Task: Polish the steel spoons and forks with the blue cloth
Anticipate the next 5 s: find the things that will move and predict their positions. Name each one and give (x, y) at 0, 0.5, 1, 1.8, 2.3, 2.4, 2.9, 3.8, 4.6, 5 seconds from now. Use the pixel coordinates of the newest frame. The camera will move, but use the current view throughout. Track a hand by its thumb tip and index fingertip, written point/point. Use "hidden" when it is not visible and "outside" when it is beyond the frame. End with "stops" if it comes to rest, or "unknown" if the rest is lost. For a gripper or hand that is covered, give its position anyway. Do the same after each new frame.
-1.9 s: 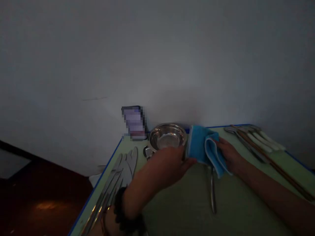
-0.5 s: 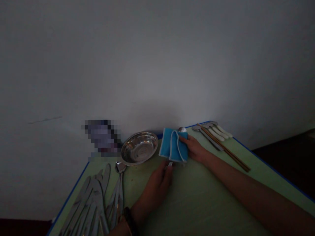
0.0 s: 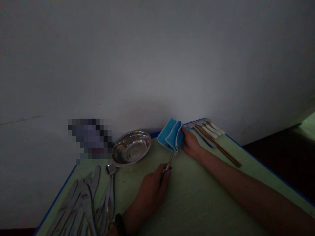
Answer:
blue cloth: (171, 135) (167, 154) (169, 138) (172, 140) (181, 157) (183, 167) (208, 162) (211, 151) (199, 178) (209, 169)
long oval steel spoon: (172, 155) (164, 152) (170, 156) (174, 152) (172, 142) (168, 152) (174, 157) (178, 151) (182, 170) (181, 165)
left hand: (169, 171)/(172, 168) (166, 167)/(168, 162) (168, 170)/(173, 166) (172, 175)/(170, 175) (157, 162)/(158, 170) (154, 160)/(156, 168) (154, 161)/(156, 172) (156, 162)/(157, 157) (174, 179)/(172, 165) (172, 177)/(171, 172)
right hand: (180, 126)/(177, 128) (166, 145)/(165, 142) (178, 128)/(175, 130) (175, 130)/(174, 134) (169, 143)/(172, 147) (168, 156)/(172, 158) (187, 159)/(193, 160) (193, 146)/(197, 147) (176, 172)/(184, 170) (187, 167)/(194, 164)

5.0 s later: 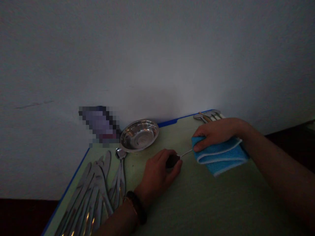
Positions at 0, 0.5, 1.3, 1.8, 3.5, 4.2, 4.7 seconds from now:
blue cloth: (220, 155) (215, 160) (203, 175) (209, 156) (195, 154) (190, 161) (198, 155)
long oval steel spoon: (190, 151) (187, 154) (183, 165) (189, 147) (181, 141) (175, 145) (174, 142)
left hand: (181, 163)/(179, 158) (171, 150)/(176, 170) (175, 155)/(173, 175) (166, 149)/(169, 163) (165, 145)/(173, 160) (166, 147)/(171, 148) (155, 142)/(154, 149)
right hand: (197, 152)/(203, 151) (192, 155)/(200, 155) (176, 173)/(184, 167) (187, 151)/(196, 153) (172, 141)/(178, 147) (170, 146)/(176, 154) (180, 148)/(188, 152)

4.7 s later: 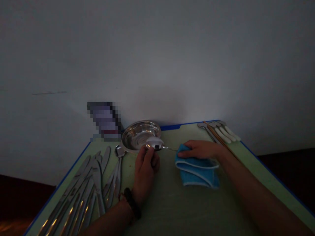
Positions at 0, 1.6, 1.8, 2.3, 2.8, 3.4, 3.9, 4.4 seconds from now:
blue cloth: (197, 169) (234, 164) (227, 162) outside outside (187, 208) (191, 193) (191, 193)
long oval steel spoon: (174, 150) (177, 141) (159, 131) (165, 147) (179, 125) (207, 120) (216, 130) (215, 131)
left hand: (155, 147)/(153, 154) (149, 140)/(149, 138) (121, 130)/(124, 127) (134, 132)/(131, 134) (160, 138)/(166, 139) (181, 192)/(184, 177) (186, 181)/(185, 170) (186, 181)/(184, 169)
right hand: (179, 157)/(187, 162) (210, 149)/(208, 148) (201, 146)/(206, 147) (195, 166)/(181, 148) (189, 134)/(186, 138) (212, 124)/(209, 127) (213, 132)/(215, 135) (213, 131)/(217, 137)

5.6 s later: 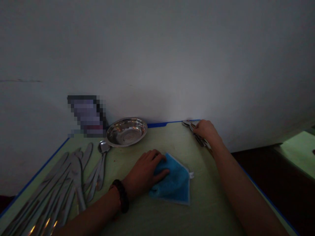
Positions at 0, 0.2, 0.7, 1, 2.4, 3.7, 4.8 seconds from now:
blue cloth: (171, 180) (171, 180) (171, 180) (171, 180) (171, 180) (168, 184) (136, 176)
long oval steel spoon: (196, 133) (196, 133) (186, 136) (186, 135) (187, 135) stops
right hand: (194, 129)/(196, 130) (195, 129)/(197, 128) (185, 134)/(185, 132) (186, 132)/(187, 130) (187, 131)/(189, 130) (160, 165)/(162, 158) (151, 151)/(155, 152)

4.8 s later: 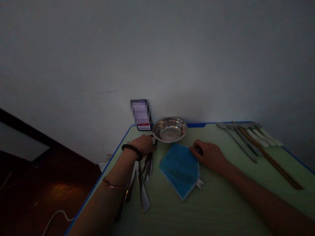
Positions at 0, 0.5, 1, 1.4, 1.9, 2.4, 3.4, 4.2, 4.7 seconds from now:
blue cloth: (181, 169) (181, 169) (180, 170) (181, 168) (193, 159) (193, 165) (211, 146) (198, 154) (199, 151)
square-headed steel spoon: hidden (143, 154) (146, 154) (141, 153) (169, 160) (172, 163) (185, 165) (186, 165) (195, 157)
right hand: (192, 149)/(196, 151) (192, 149)/(195, 151) (192, 149)/(196, 151) (196, 143)/(198, 148) (217, 140)/(217, 146) (201, 146)/(203, 142) (220, 140)/(217, 143) (201, 151)/(199, 148) (214, 142)/(206, 145)

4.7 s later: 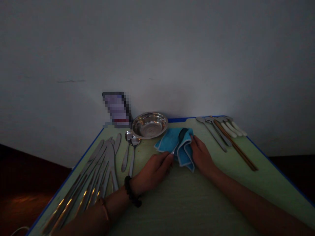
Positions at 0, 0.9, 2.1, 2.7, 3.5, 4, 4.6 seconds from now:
blue cloth: (177, 146) (184, 151) (200, 156) (192, 151) (188, 152) (187, 152) (194, 159)
square-headed steel spoon: (173, 153) (167, 146) (166, 144) (166, 144) (166, 145) (164, 142) (167, 146)
left hand: (175, 157)/(173, 170) (168, 150)/(168, 162) (167, 148)/(166, 160) (167, 149)/(167, 160) (167, 149)/(167, 160) (165, 147)/(165, 158) (169, 149)/(167, 162)

